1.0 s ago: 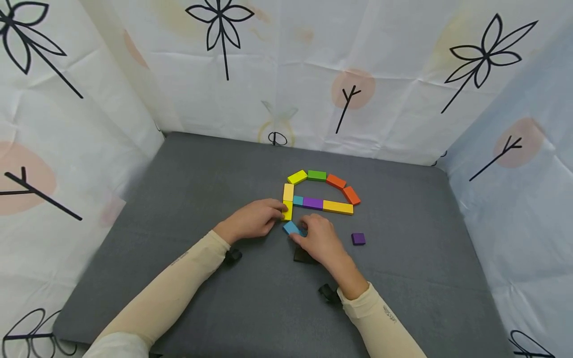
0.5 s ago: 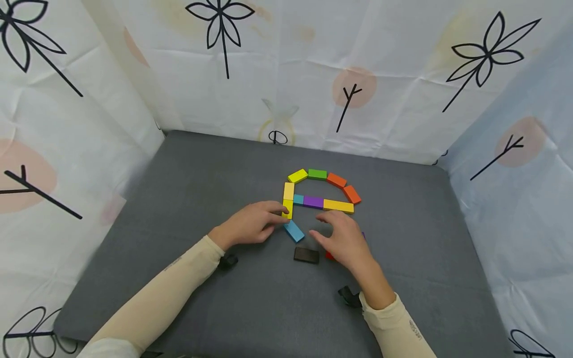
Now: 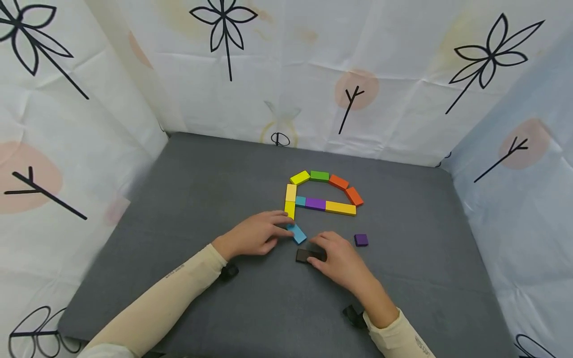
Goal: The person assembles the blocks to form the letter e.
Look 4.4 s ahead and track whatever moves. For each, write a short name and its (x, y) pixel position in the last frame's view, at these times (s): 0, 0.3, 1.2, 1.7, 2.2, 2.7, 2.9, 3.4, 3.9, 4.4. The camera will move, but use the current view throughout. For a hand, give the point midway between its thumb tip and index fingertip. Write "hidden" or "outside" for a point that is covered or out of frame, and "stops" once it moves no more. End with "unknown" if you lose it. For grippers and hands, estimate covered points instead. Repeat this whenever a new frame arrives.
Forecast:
dark brown rectangular block: (307, 256) (309, 256) (314, 248) stops
left hand: (284, 239) (284, 239) (285, 239) (285, 240) (286, 240) (288, 240) (295, 241) (306, 258) stops
right hand: (308, 254) (306, 259) (312, 252) (316, 250) (315, 249) (329, 238) (338, 238) (334, 254) (331, 258) (334, 252)

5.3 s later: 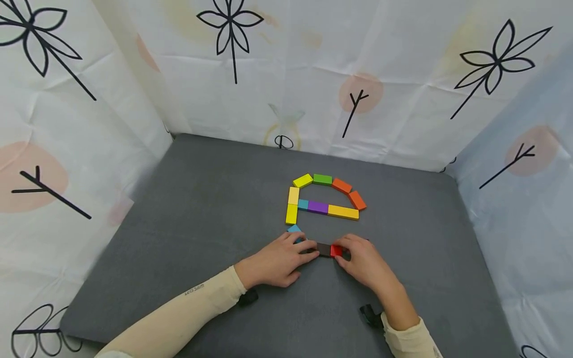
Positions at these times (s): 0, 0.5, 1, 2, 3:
right hand: (333, 255) (358, 240) (364, 242) (363, 247) unknown

